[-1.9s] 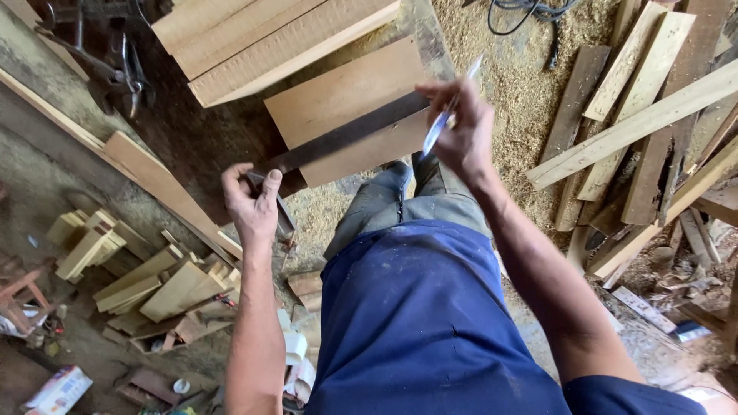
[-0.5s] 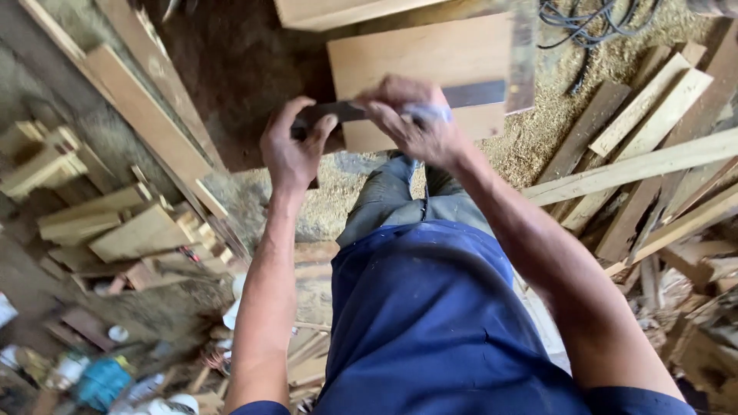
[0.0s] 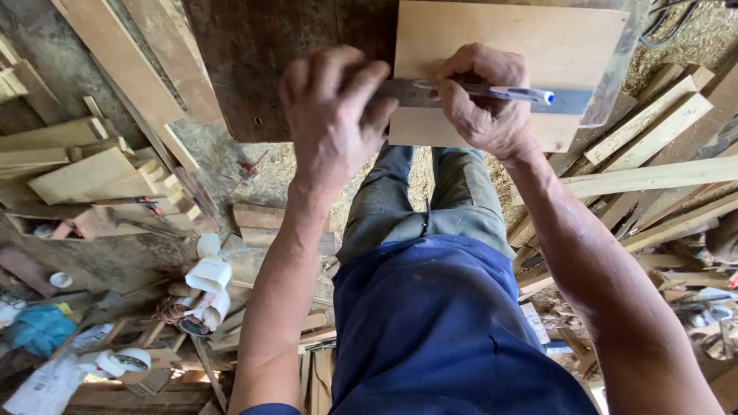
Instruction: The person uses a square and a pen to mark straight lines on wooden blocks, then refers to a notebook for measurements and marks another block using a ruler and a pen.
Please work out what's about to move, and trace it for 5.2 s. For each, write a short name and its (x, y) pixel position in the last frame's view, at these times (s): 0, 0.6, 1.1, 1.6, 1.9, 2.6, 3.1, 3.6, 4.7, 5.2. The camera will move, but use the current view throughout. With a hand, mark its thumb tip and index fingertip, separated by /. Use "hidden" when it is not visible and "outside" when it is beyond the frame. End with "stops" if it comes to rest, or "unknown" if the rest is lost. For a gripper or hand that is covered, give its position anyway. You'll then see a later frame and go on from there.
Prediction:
metal try square: (444, 95) (438, 95) (437, 96) (436, 96) (433, 96) (445, 96) (423, 74) (442, 54) hidden hidden
blue and white pen: (490, 91) (486, 105) (486, 107) (484, 105) (483, 103) (502, 79) (528, 89) (494, 80) hidden hidden
left hand: (398, 93)/(377, 65) (392, 95)/(385, 91) (389, 92)/(384, 94) (391, 95)/(384, 94) (389, 92)/(383, 93) (394, 93)/(386, 96) (366, 83)/(361, 71) (371, 63)/(362, 45) outside outside
right hand: (447, 78)/(445, 87) (454, 91)/(444, 92) (454, 90)/(443, 89) (453, 89)/(442, 86) (452, 86)/(443, 85) (473, 53)/(455, 45) (527, 92)/(542, 57) (531, 101)/(543, 53) outside outside

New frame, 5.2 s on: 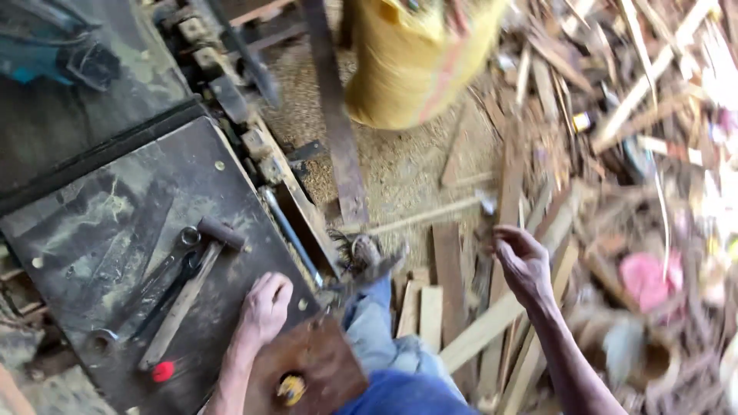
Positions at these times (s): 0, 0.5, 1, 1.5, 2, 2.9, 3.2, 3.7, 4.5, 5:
white paper notebook: hidden outside outside outside outside outside (412, 82) (307, 203) (281, 368) outside
left hand: (284, 286)/(287, 295) (280, 281)/(287, 287) (410, 62)/(411, 53) outside outside outside (413, 7)/outside (298, 264)/(313, 271) outside outside
right hand: (498, 239)/(494, 231) (448, 63)/(446, 45) outside outside outside outside outside (281, 145)/(263, 150) (190, 393)/(203, 413) outside

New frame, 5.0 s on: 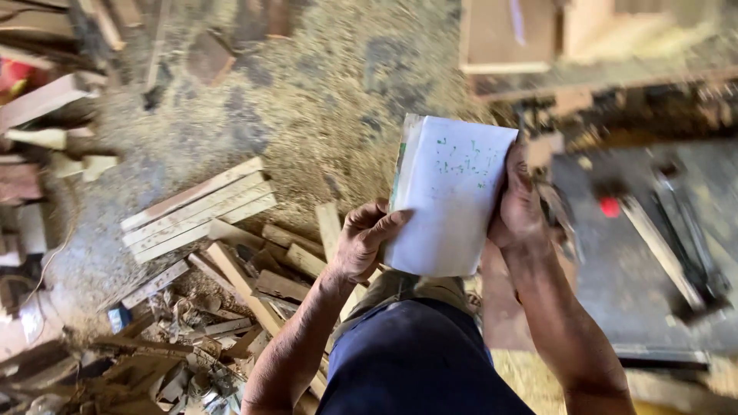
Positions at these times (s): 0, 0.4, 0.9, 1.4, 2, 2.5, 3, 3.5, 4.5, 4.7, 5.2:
white paper notebook: (450, 196) (359, 123) outside outside outside outside outside outside outside outside outside
left hand: (401, 216)/(396, 221) (331, 153)/(330, 157) outside outside outside outside outside outside outside outside outside
right hand: (512, 145)/(475, 136) (395, 41)/(349, 63) outside outside outside outside outside outside outside outside outside

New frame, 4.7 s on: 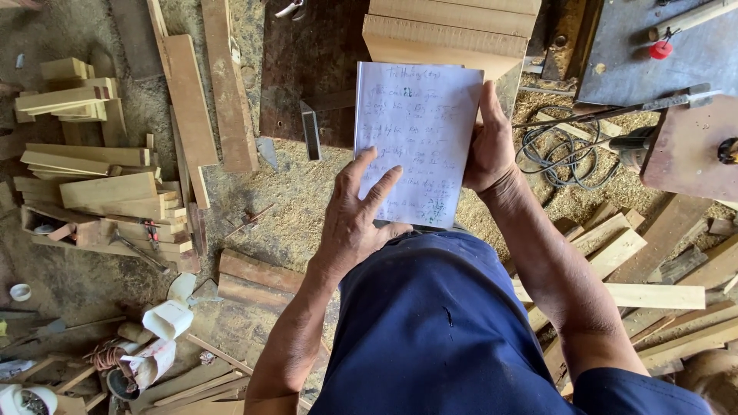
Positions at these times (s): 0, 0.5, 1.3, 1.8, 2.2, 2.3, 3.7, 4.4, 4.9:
white paper notebook: (416, 144) (415, 146) (375, 128) (404, 125) (424, 129) (425, 130) (433, 118) stops
left hand: (413, 228)/(401, 169) (414, 228)/(402, 177) (302, 195)/(296, 190) (332, 205)/(331, 195) (354, 207)/(362, 211) (356, 208)/(367, 214) (368, 200)/(374, 196) (365, 201)/(374, 204) (363, 202)/(372, 202)
right hand: (504, 89)/(438, 92) (504, 93)/(440, 89) (482, 78)/(446, 83) (510, 92)/(468, 75) (530, 79)/(480, 73) (533, 75)/(481, 75) (540, 61)/(487, 58) (534, 62)/(477, 54) (540, 64)/(482, 57)

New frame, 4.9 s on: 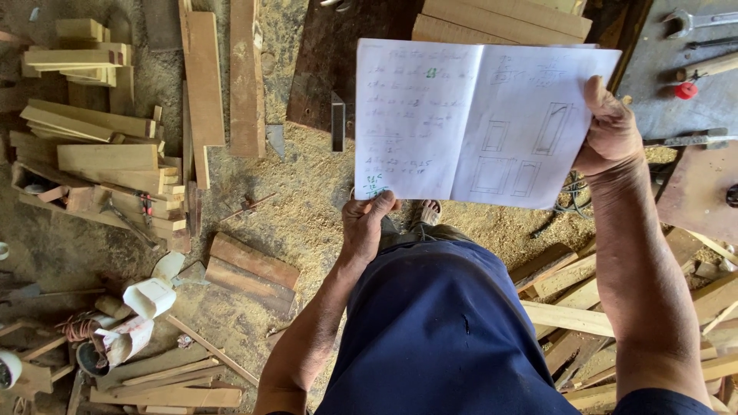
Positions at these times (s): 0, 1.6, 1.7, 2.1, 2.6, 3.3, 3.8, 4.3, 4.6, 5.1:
white paper notebook: (473, 122) (451, 155) (451, 159) (433, 155) (469, 165) (471, 158) (624, 135) (722, 82) outside outside
wooden-handled metal mallet: (709, 66) (709, 66) (709, 66) (709, 66) (709, 66) (709, 66) (709, 66) (709, 66) (709, 66) outside
left hand: (389, 195)/(397, 197) (436, 205)/(426, 171) (433, 201)/(414, 161) (379, 183)/(370, 157) (422, 219)/(420, 178) (429, 135)/(428, 130) (589, 160)/(573, 143) (663, 120)/(648, 115) (713, 104)/(717, 98) (737, 70)/outside
right hand: (595, 81)/(531, 69) (508, 104)/(482, 115) (506, 109)/(479, 118) (485, 114)/(488, 103) (513, 143)/(487, 131) (560, 147)/(550, 122) (706, 108)/(691, 110) (721, 133)/(735, 122) outside outside

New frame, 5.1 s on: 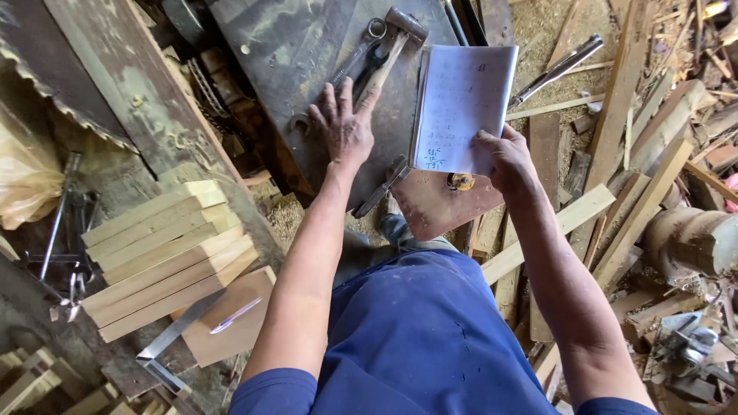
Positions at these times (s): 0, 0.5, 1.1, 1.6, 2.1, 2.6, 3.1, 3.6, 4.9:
white paper notebook: (464, 110) (441, 78) (389, 76) stops
wooden-handled metal mallet: (386, 63) (346, 18) (328, 42) (345, 21) (366, 49) (344, 50) stops
large silver wrench: (349, 63) (322, 34) (308, 45) stops
black wrench: (368, 69) (332, 22) (325, 43) stops
left hand: (367, 115)/(376, 87) (325, 62)/(336, 33) (371, 137)/(371, 120) (325, 54)/(315, 47) (317, 79)/(317, 65) (321, 77)/(321, 65) (356, 204)/(358, 200) (348, 205)/(351, 198) (348, 205)/(350, 198)
right hand: (477, 133)/(481, 125) (457, 99)/(455, 92) (409, 96)/(400, 70) (398, 118)/(404, 66) (394, 108)/(399, 81) (402, 113)/(397, 103) (418, 142)/(395, 122) (407, 157)/(398, 135) (396, 161)/(394, 146)

